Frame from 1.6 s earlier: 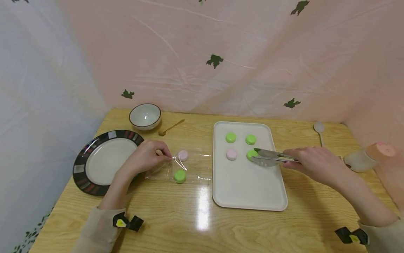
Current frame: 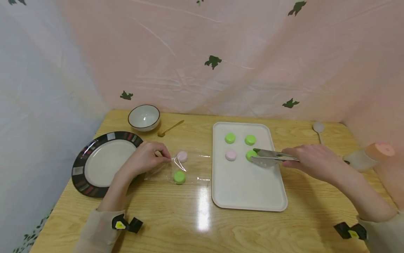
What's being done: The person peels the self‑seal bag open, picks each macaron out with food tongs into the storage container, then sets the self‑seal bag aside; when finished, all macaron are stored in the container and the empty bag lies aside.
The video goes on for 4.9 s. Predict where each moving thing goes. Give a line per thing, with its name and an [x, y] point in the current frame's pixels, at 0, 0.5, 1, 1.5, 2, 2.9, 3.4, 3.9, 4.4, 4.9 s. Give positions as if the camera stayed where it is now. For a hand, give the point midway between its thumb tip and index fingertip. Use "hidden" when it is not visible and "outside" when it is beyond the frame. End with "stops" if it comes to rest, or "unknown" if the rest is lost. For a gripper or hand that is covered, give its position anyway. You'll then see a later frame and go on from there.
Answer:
metal food tongs: [276, 156] [276, 156] [276, 156] [270, 148] [234, 154] [220, 159] [211, 162] [206, 165] stops
right hand: [283, 161] [282, 163] [282, 165] [276, 154] [240, 159] [229, 165] [221, 168] [217, 170] [216, 170] [213, 171]

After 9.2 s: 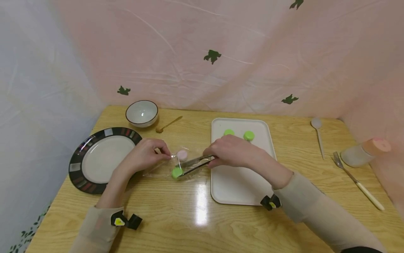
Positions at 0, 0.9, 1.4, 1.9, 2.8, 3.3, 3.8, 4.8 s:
metal food tongs: [199, 162] [212, 156] [245, 151] [260, 162] [257, 163] [257, 164] [255, 158] [213, 152]
green macaron: [177, 172] [188, 165] [219, 154] [234, 167] [231, 169] stops
right hand: [212, 166] [225, 161] [257, 157] [270, 168] [268, 170] [269, 170] [264, 164] [221, 158]

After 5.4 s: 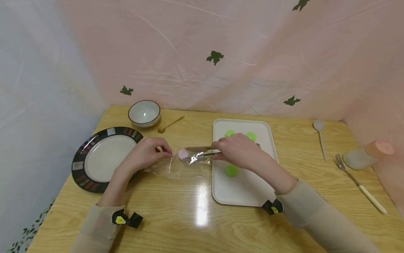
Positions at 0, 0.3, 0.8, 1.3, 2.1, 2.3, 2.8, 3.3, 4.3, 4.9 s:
metal food tongs: [210, 151] [210, 151] [208, 151] [207, 151] [207, 151] [207, 151] [207, 151] [218, 151] [281, 168] [279, 169]
pink macaron: [183, 155] [183, 154] [183, 155] [183, 155] [183, 154] [183, 154] [184, 154] [195, 154] [251, 167] [252, 169]
right hand: [217, 158] [216, 158] [214, 157] [214, 157] [213, 157] [213, 157] [214, 158] [228, 157] [291, 173] [289, 173]

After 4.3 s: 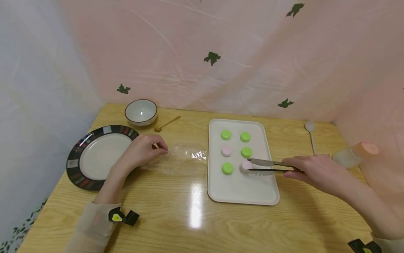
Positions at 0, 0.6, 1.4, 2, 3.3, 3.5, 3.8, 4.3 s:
metal food tongs: [274, 167] [273, 168] [273, 168] [273, 169] [280, 158] [288, 149] [295, 146] hidden
right hand: [284, 171] [282, 171] [282, 172] [282, 172] [289, 167] [296, 158] [300, 155] unknown

